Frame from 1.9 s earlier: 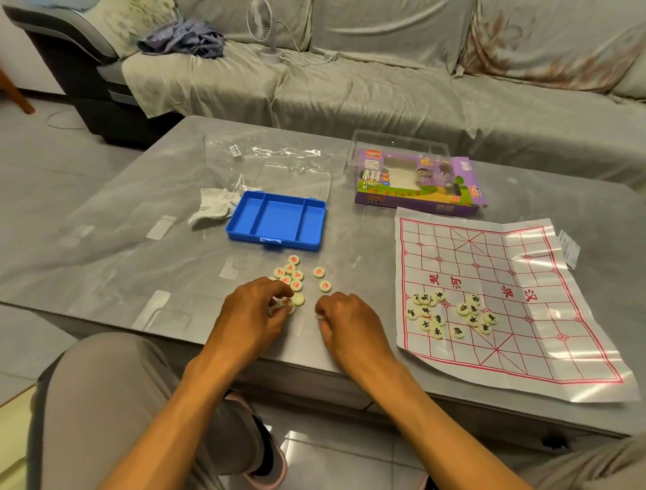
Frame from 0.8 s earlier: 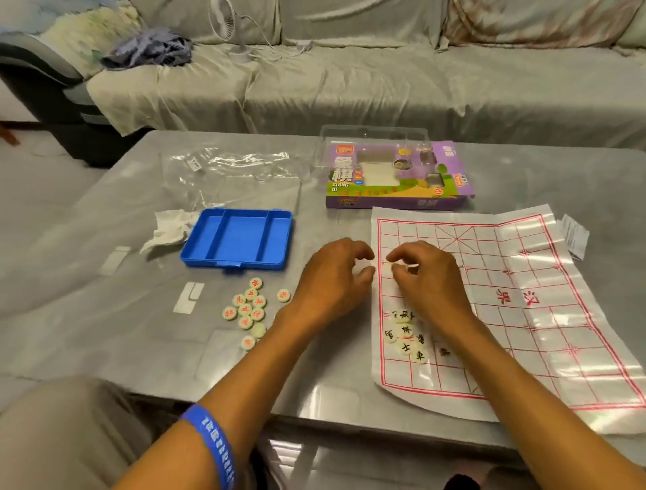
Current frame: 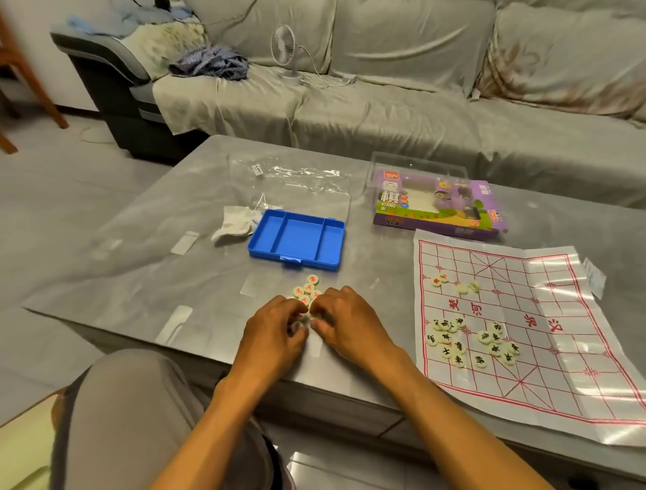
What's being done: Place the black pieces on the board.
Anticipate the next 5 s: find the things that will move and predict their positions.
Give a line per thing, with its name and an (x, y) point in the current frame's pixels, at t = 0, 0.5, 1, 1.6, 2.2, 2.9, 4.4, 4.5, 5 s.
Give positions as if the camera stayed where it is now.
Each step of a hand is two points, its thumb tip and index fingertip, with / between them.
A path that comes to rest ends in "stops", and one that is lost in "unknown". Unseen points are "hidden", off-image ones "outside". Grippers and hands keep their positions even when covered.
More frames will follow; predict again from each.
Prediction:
red-marked round piece: (337, 315) (337, 315) (337, 315) (406, 303) (466, 292) hidden hidden hidden hidden
left hand: (308, 321)/(308, 306) (311, 313)/(310, 300) (313, 311)/(312, 303) (314, 313)/(312, 305) (449, 289)/(449, 280) (317, 296)/(309, 277) (432, 287)/(431, 280) (453, 288)/(451, 281) (333, 267)/(334, 262)
right hand: (309, 314)/(311, 306) (340, 301)/(341, 299) (339, 312)/(336, 302) (323, 312)/(322, 312) (460, 289)/(460, 278) (337, 297)/(328, 283) (470, 285)/(469, 274) (474, 287)/(472, 277) (372, 290)/(367, 282)

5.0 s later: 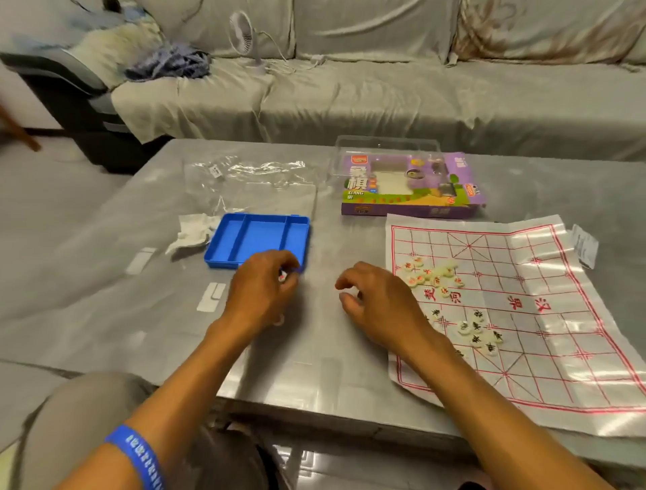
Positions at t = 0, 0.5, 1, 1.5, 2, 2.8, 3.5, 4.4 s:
red-marked round piece: (278, 281) (278, 281) (280, 274) (291, 279) (303, 284) hidden hidden hidden
red-marked round piece: (270, 280) (269, 279) (275, 279) (280, 279) (285, 279) hidden hidden hidden
left hand: (291, 271)/(292, 265) (276, 283)/(269, 270) (278, 279)/(276, 281) (282, 276)/(284, 272) (290, 278)/(286, 272) (436, 268)/(425, 256) (417, 300)/(391, 271) (401, 291)/(396, 279)
right hand: (332, 292)/(328, 283) (272, 307)/(271, 302) (282, 275)/(284, 270) (291, 276)/(292, 265) (296, 282)/(302, 275) (466, 273)/(469, 256) (571, 311)/(576, 290) (566, 311)/(555, 296)

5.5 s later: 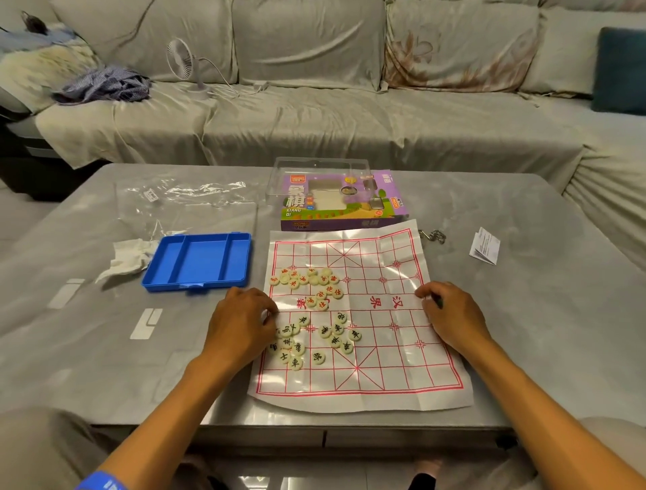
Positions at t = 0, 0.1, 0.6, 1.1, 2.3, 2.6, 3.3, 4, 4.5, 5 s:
black soldier piece: (355, 335) (355, 335) (355, 335) (355, 335) (378, 354) (408, 331) (433, 324) stops
black soldier piece: (346, 347) (346, 347) (346, 347) (346, 347) (346, 347) (346, 347) (346, 347) (346, 347) (345, 345) (395, 334)
left hand: (280, 311)/(277, 300) (280, 311)/(278, 298) (301, 271)/(302, 269) (300, 271)/(298, 256) (304, 390)/(315, 380) (358, 381)/(365, 375) (351, 384)/(359, 381) (348, 383)/(336, 384) stops
right hand: (423, 295)/(416, 291) (421, 296)/(416, 289) (381, 267)/(376, 257) (376, 283)/(385, 257) (375, 360)/(372, 346) (405, 334)/(405, 321) (434, 325)/(427, 316) (343, 351)/(340, 328) (339, 349)/(344, 331) (390, 331)/(390, 320)

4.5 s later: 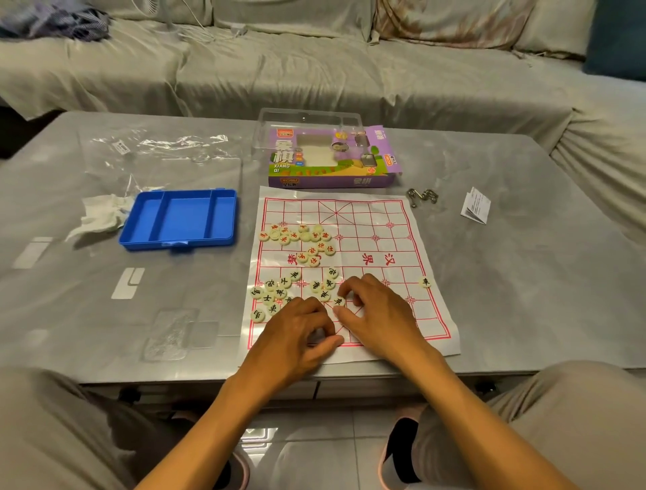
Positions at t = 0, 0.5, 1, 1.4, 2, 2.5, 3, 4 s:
black soldier piece: (340, 300) (389, 290) (390, 287) stops
black soldier piece: (324, 296) (324, 296) (324, 296) (335, 294) (330, 292) (327, 294) (348, 282) hidden
right hand: (334, 305)/(338, 288) (384, 287)/(384, 277) (329, 293)/(334, 281) (324, 292)/(337, 282) (324, 296)/(327, 276) (318, 292)/(327, 282) (344, 279)/(344, 268) (316, 252)/(299, 249)

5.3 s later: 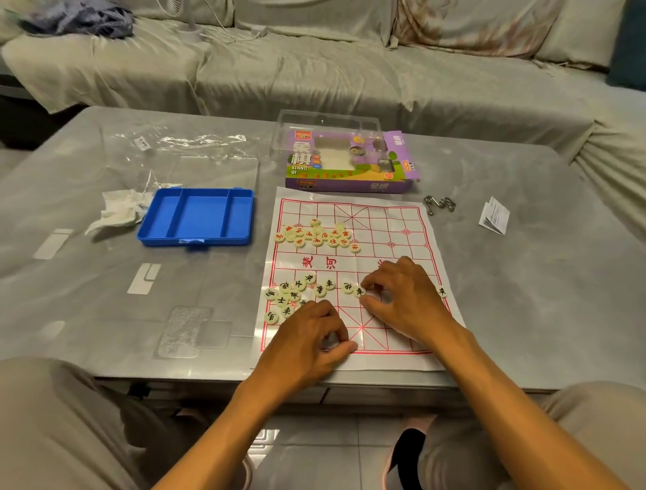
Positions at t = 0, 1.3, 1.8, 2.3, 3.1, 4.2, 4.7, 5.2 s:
black cannon piece: (348, 288) (316, 294) (319, 286) (447, 311) (435, 311) (427, 309) stops
left hand: (359, 340)/(345, 341) (354, 339)/(340, 340) (354, 337)/(342, 341) (359, 343)/(345, 347) (360, 343)/(346, 346) (327, 316)/(328, 307) (328, 313)/(320, 266) (281, 298)/(282, 283)
right hand: (359, 294)/(361, 281) (320, 295)/(319, 278) (313, 287)/(318, 276) (434, 313)/(429, 300) (423, 310)/(427, 299) (346, 325)/(343, 320) (345, 325)/(341, 318) (345, 326)/(336, 309)

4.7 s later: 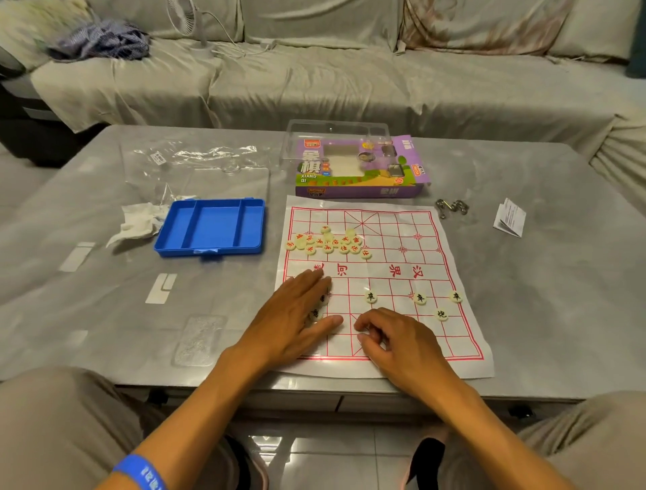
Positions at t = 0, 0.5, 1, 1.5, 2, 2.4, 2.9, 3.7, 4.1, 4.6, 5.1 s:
left hand: (340, 320)/(331, 273) (292, 306)/(294, 290) (315, 309)/(311, 286) (337, 324)/(337, 291) (300, 318)/(305, 300) (283, 309)/(288, 294) (291, 315)/(290, 300) (329, 334)/(325, 324) (332, 323)/(338, 313) (337, 330)/(342, 311) (342, 335)/(348, 306)
right hand: (357, 332)/(353, 325) (357, 333)/(347, 316) (357, 327)/(342, 290) (356, 324)/(338, 287) (358, 325)/(339, 293) (359, 326)/(342, 294) (359, 325)/(343, 297) (359, 327)/(340, 305) (358, 324)/(342, 295) stops

